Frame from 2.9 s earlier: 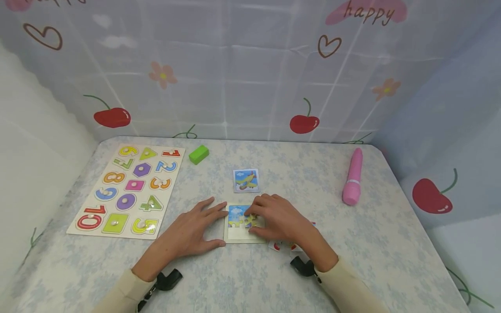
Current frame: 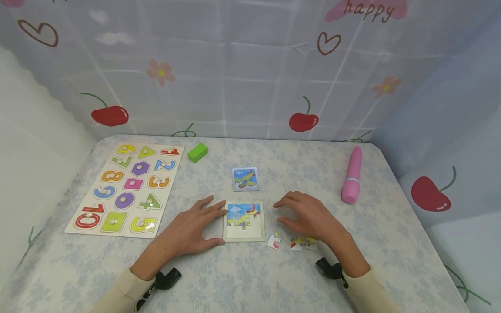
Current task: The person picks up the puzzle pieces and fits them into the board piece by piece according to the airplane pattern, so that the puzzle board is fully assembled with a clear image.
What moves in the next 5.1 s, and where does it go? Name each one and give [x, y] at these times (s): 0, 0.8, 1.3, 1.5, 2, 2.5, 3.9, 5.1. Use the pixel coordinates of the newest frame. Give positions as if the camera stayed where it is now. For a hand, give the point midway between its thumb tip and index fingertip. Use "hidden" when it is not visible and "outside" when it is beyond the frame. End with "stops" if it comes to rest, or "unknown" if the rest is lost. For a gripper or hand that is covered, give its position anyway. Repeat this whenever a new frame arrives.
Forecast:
blue sky puzzle piece: [309, 225] [309, 225] [309, 225] [309, 225] [309, 224] [305, 221] [264, 216] [255, 220]
right hand: [279, 216] [304, 216] [312, 222] [313, 224] [313, 227] [310, 223] [270, 218] [259, 223]

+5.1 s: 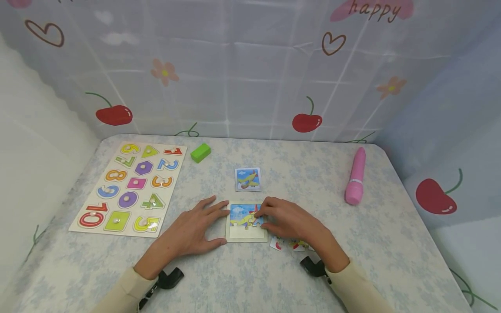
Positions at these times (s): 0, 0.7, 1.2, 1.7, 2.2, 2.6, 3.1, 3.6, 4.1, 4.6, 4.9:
white puzzle piece with red curve: [277, 243] [277, 243] [277, 243] [277, 243] [277, 243] [277, 243] [277, 242] [277, 243] [277, 240] [269, 236] [266, 234]
right hand: [262, 224] [262, 224] [261, 225] [263, 223] [274, 229] [279, 238] [278, 246] [278, 244] [277, 241] [270, 237] [267, 235]

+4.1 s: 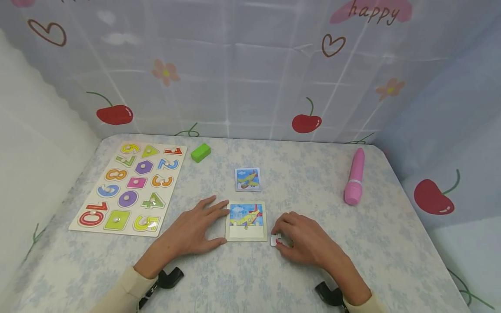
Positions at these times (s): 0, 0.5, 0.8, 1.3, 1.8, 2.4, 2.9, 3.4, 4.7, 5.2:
white puzzle piece with red curve: [276, 240] [268, 236] [266, 233] [256, 230] [248, 230] [238, 230] stops
right hand: [277, 240] [270, 237] [267, 234] [257, 231] [249, 231] [239, 231] [238, 233] [237, 232] [251, 225] [268, 225]

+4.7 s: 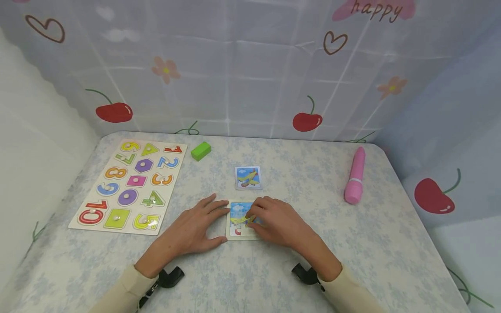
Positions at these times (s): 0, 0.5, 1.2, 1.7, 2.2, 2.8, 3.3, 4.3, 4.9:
red, yellow and white puzzle piece: hidden hidden [297, 244] [297, 244] [298, 243] [295, 239] [287, 234] [263, 228] [251, 229]
right hand: [251, 224] [268, 224] [291, 227] [299, 237] [301, 245] [298, 243] [290, 236] [266, 230] [255, 231]

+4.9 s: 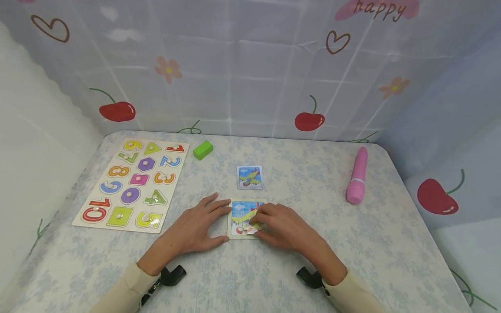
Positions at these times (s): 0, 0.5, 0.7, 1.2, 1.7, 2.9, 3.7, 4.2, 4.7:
right hand: [256, 231] [251, 232] [251, 232] [250, 234] [250, 234] [276, 227] [303, 226] [312, 233] [315, 244]

